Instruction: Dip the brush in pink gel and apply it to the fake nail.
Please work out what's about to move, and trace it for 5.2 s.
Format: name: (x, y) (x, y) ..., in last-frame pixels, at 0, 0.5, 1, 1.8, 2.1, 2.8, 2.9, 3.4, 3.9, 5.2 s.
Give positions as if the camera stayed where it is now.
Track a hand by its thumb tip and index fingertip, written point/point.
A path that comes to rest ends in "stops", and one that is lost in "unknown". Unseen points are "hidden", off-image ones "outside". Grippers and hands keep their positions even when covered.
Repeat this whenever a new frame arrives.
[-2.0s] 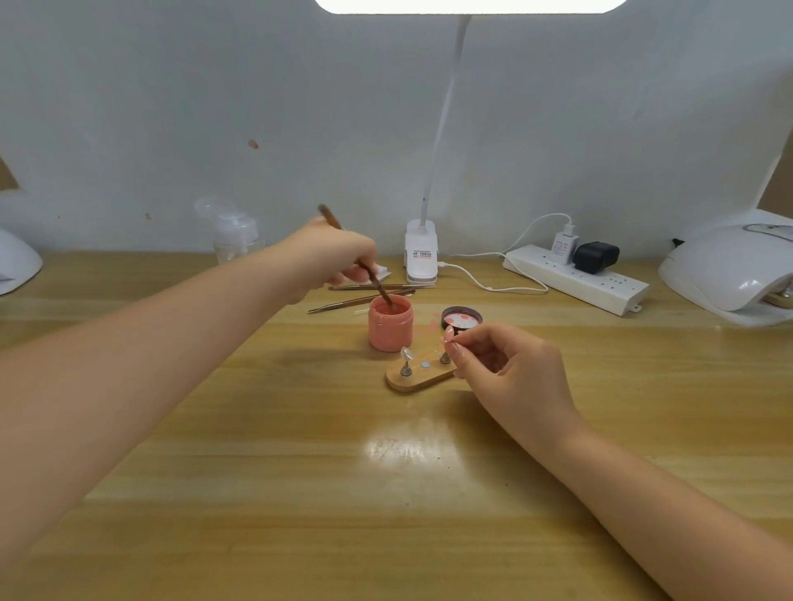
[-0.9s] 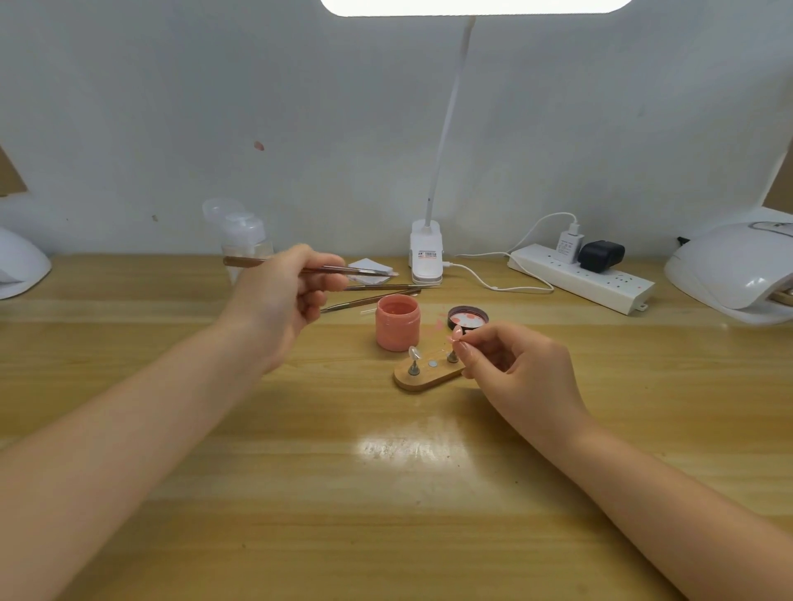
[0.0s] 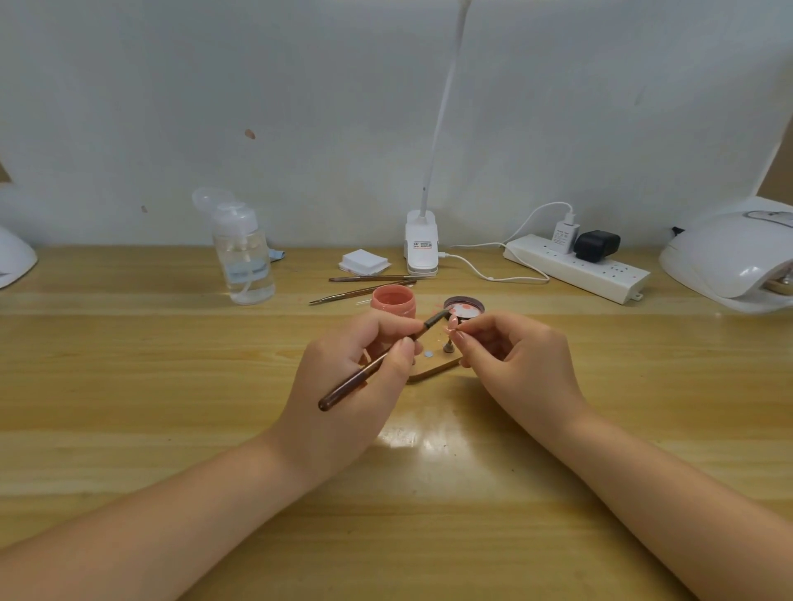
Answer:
brown nail brush: (385, 358) (379, 373) (386, 359) (390, 373) (391, 356) (384, 362) (375, 367) (380, 354) (389, 358) (382, 358)
left hand: (409, 344)/(427, 334) (411, 352)/(425, 356) (412, 345)/(428, 336) (415, 360)/(435, 353) (414, 345)/(435, 336) (407, 349)/(429, 342) (398, 350)/(420, 347) (405, 340)/(427, 329) (412, 348)/(433, 336) (405, 344)/(428, 337)

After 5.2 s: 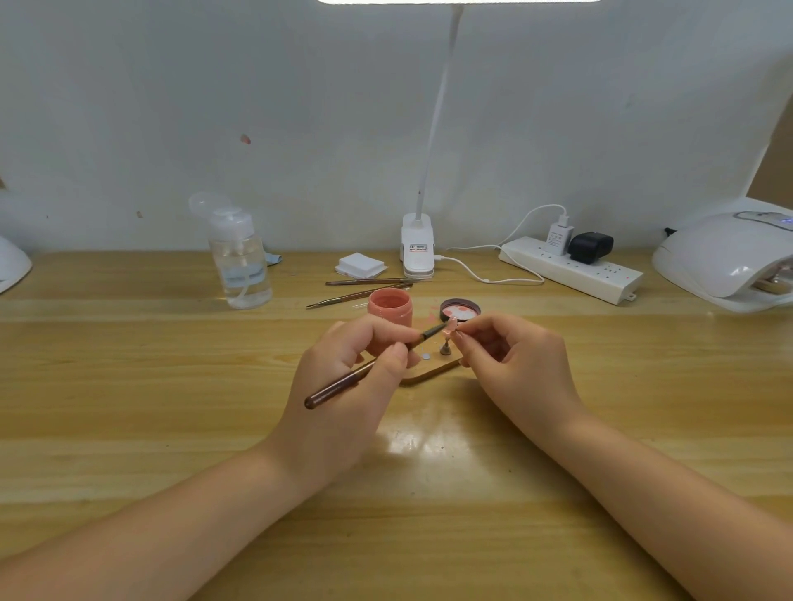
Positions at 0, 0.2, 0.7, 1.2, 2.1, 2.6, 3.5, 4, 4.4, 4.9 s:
brown nail brush: (379, 362) (382, 368) (375, 360) (374, 369) (381, 359) (370, 369) (336, 336) (341, 340) stops
fake nail on a small metal stand: (451, 328) (451, 327) (452, 327) (450, 329) (449, 330) (453, 328) (422, 334) stops
left hand: (402, 347)/(424, 340) (409, 352)/(429, 349) (398, 340)/(421, 334) (403, 352)/(423, 350) (405, 346)/(424, 334) (401, 354)/(414, 354) (351, 318)/(365, 308) (357, 325)/(373, 314) (357, 327)/(373, 316) (362, 330)/(376, 317)
right hand: (456, 339)/(453, 333) (455, 339)/(452, 334) (455, 340)/(451, 334) (453, 341)/(451, 336) (453, 337)/(449, 334) (458, 337)/(454, 332) (428, 336)/(434, 348) (421, 339)/(425, 345) (416, 354)/(423, 359) (397, 353)/(401, 358)

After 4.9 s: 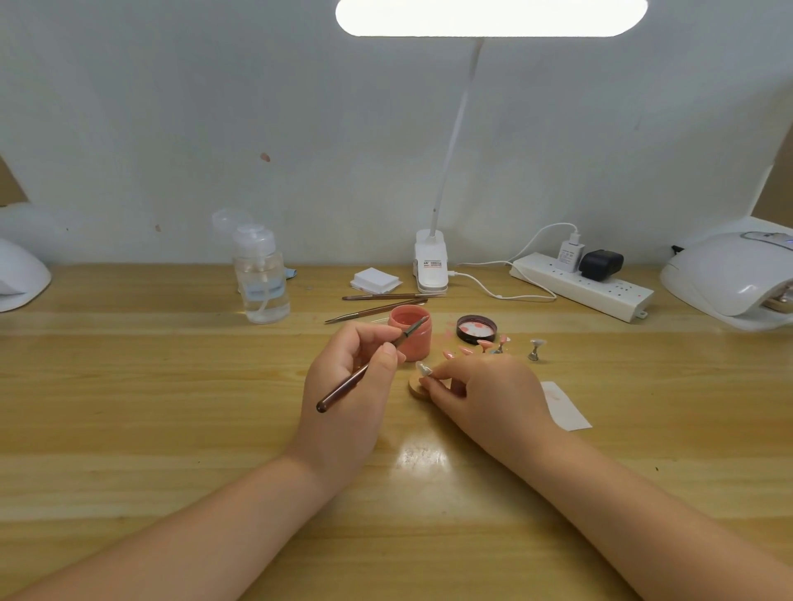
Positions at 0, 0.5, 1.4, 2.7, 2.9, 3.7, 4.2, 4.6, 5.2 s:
brown nail brush: (374, 363) (361, 305) (389, 280) (324, 309) (358, 366) (365, 403) (367, 393) (367, 395) (380, 398)
fake nail on a small metal stand: (426, 372) (449, 371) (437, 365) (442, 351) stops
left hand: (390, 349)/(404, 336) (378, 292)/(387, 298) (401, 286)/(402, 293) (333, 298)/(352, 296) (380, 350)/(395, 333) (387, 382)/(408, 379) (393, 373)/(409, 363) (393, 377)/(412, 368) (406, 384)/(421, 368)
right hand: (419, 370)/(421, 374) (449, 379)/(451, 378) (438, 372)/(436, 371) (441, 363)/(440, 360) (443, 358)/(442, 355) (446, 356)/(441, 354) (445, 354)/(439, 349) (446, 354)/(439, 350) (452, 356)/(444, 349)

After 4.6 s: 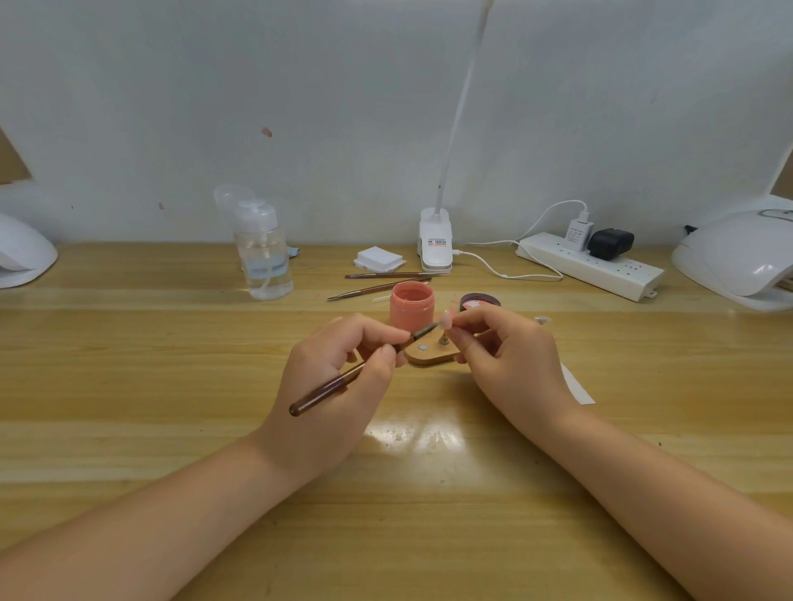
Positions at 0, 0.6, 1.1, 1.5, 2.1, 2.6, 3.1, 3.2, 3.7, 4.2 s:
brown nail brush: (367, 366) (381, 370) (363, 367) (365, 361) (361, 348) (359, 350) (361, 352) (362, 359) (353, 307) (408, 252)
left hand: (392, 347)/(412, 339) (406, 356)/(422, 341) (395, 348)/(412, 345) (382, 346)/(407, 345) (379, 333)/(402, 323) (376, 338)/(403, 336) (381, 338)/(406, 333) (379, 342)/(407, 341) (368, 292)/(388, 295) (412, 254)/(408, 261)

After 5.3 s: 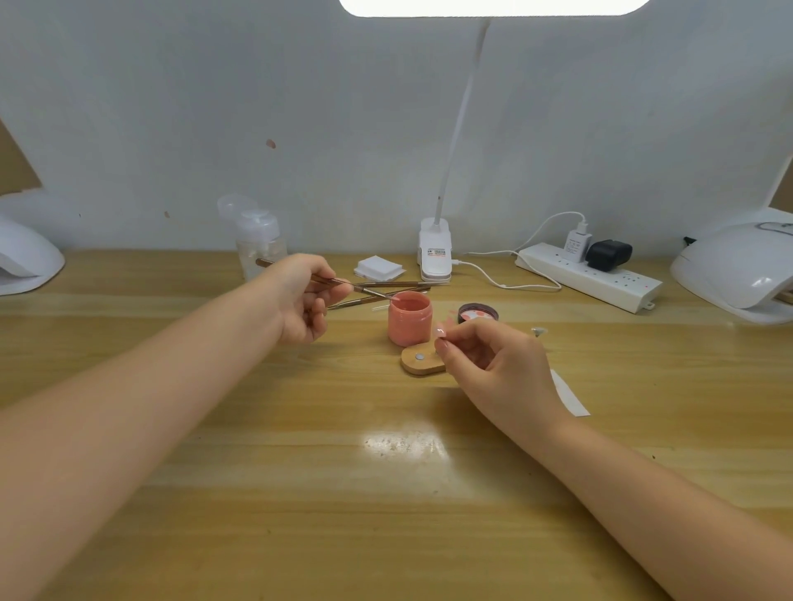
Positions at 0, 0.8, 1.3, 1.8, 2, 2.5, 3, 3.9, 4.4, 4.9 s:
brown nail brush: (327, 280) (371, 366) (369, 368) (380, 369) (369, 386) (370, 365) (366, 366) (360, 375) (373, 371) (380, 368)
left hand: (334, 285)/(348, 289) (390, 348)/(411, 333) (392, 349)/(410, 338) (402, 354)/(420, 336) (393, 365)/(415, 357) (394, 349)/(415, 337) (388, 350)/(407, 343) (385, 354)/(405, 349) (399, 352)/(416, 337) (400, 357)/(419, 337)

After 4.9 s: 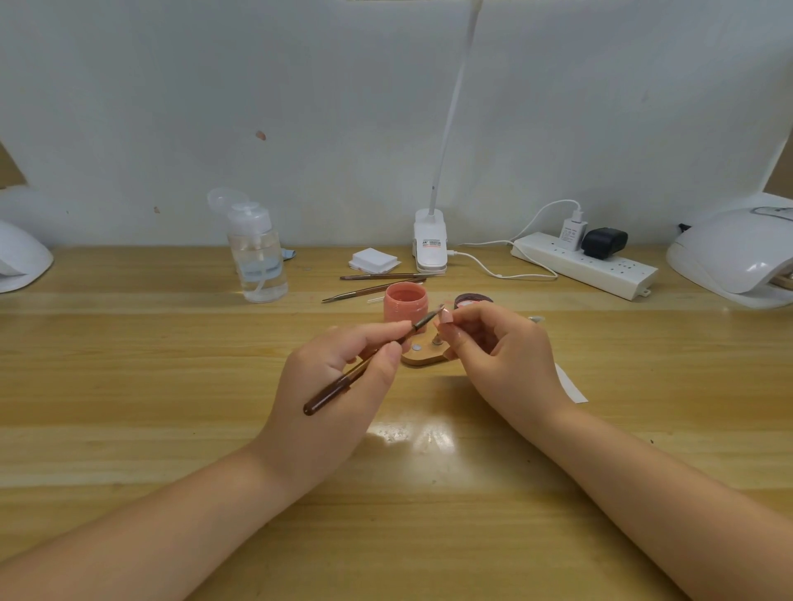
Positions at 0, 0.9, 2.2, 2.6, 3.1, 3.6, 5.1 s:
brown nail brush: (375, 358) (368, 364) (393, 261) (342, 256) (319, 268) (365, 327) (382, 359)
left hand: (395, 346)/(415, 326) (391, 347)/(413, 333) (402, 270)/(400, 273) (349, 257)/(357, 261) (325, 268)/(338, 272) (382, 312)/(400, 306) (405, 341)/(419, 337)

